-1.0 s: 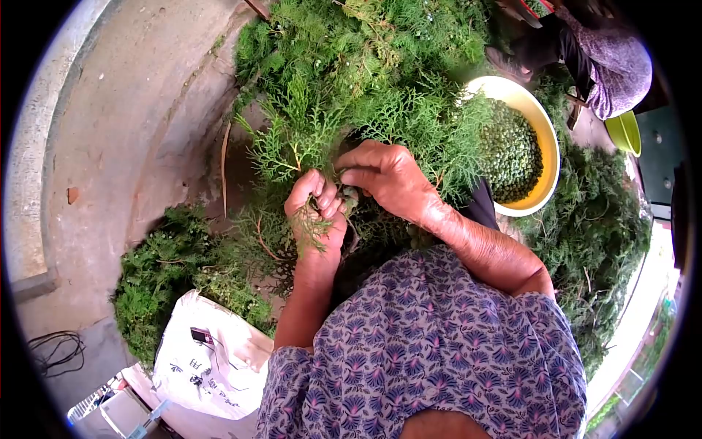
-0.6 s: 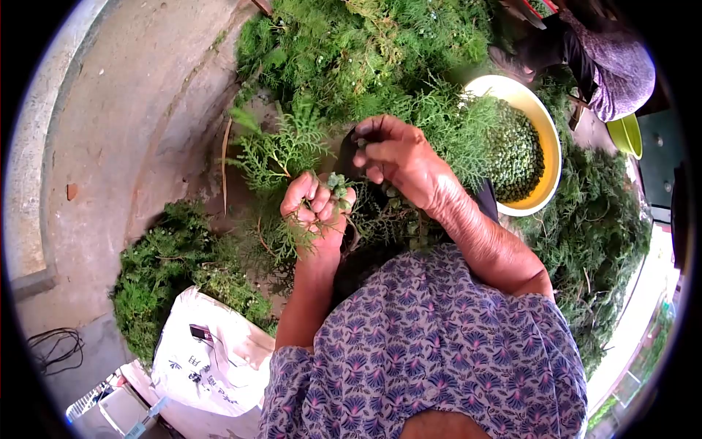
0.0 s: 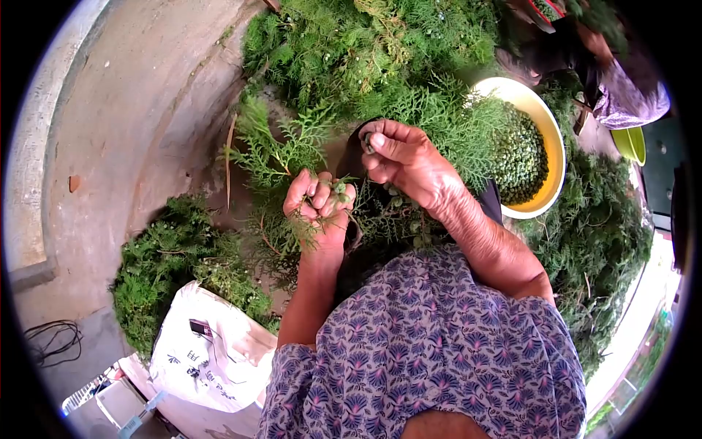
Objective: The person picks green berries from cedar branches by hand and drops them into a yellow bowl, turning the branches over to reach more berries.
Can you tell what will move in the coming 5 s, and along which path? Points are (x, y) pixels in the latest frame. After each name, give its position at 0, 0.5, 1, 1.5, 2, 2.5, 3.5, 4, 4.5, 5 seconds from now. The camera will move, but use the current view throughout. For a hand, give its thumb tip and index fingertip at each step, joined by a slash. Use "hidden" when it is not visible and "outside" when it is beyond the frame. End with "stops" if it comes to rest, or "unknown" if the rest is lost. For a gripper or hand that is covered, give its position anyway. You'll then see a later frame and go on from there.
small cedar sprig: (286, 168) (288, 170) (287, 169) (304, 144) hidden hidden hidden hidden hidden hidden
large cedar branch with green berries: (437, 162) (437, 162) (437, 162) (437, 162) (437, 162) (419, 152) (445, 146) (442, 145) (440, 155) (433, 138)
small cluster of green berries: (339, 195) (341, 185) (349, 186) (499, 116) hidden hidden hidden hidden hidden hidden
left hand: (304, 169)/(308, 194) (304, 169)/(308, 191) (305, 170)/(310, 190) (300, 164)/(305, 168) (368, 185)/(360, 166) (389, 179)/(385, 159) (419, 177)/(419, 167) (436, 171)/(423, 167) (422, 165)/(419, 162) (415, 160)/(413, 151)
right hand: (370, 143)/(362, 141) (345, 199)/(344, 179) (346, 199)/(340, 181) (504, 123)/(495, 111) (548, 143)/(549, 129) (402, 188)/(401, 164) (442, 174)/(446, 165) (433, 178)/(438, 150) (526, 135)/(517, 130) (503, 165)/(499, 160)

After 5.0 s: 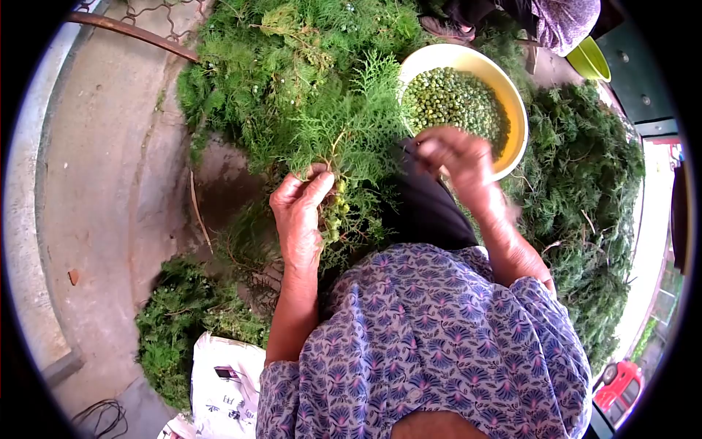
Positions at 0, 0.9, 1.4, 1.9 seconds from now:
large cedar branch with green berries: (340, 148) (302, 165) (292, 160) (319, 156)
left hand: (330, 177)/(327, 167) (275, 172)/(281, 179) (280, 175)/(283, 176) (308, 189)/(294, 168)
right hand: (425, 147)/(420, 143) (448, 115)/(445, 100) (323, 205)/(312, 180) (330, 180)/(325, 163)

